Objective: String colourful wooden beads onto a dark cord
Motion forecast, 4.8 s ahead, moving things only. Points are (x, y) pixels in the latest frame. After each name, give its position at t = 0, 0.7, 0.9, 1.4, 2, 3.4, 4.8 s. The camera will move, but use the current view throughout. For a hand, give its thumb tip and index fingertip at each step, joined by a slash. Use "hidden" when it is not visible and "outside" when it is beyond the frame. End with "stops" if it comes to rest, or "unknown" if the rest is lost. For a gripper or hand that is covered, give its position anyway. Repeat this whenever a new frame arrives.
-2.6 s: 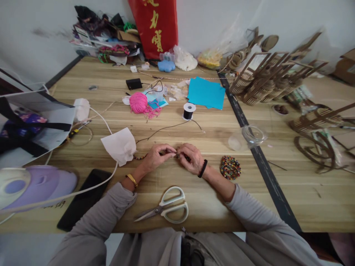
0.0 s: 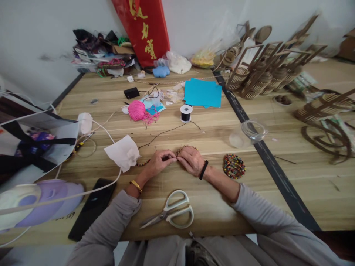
dark cord strung with wooden beads: (142, 165) (143, 164) (143, 164) (141, 164) (144, 163) (152, 168) (146, 162)
left hand: (177, 160)/(175, 161) (177, 160)/(174, 160) (177, 160)/(175, 161) (176, 160)/(176, 161) (180, 162)/(180, 164) (145, 158)/(146, 160) (172, 161)/(173, 162)

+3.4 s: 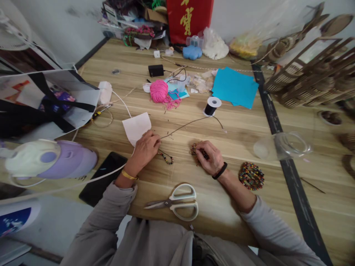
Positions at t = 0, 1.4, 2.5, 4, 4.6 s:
dark cord strung with wooden beads: (164, 154) (161, 147) (168, 161) (179, 137) (178, 136)
left hand: (159, 142)/(159, 145) (187, 153)/(188, 154) (169, 148)/(169, 149) (192, 155)/(194, 152) (191, 153)/(191, 153)

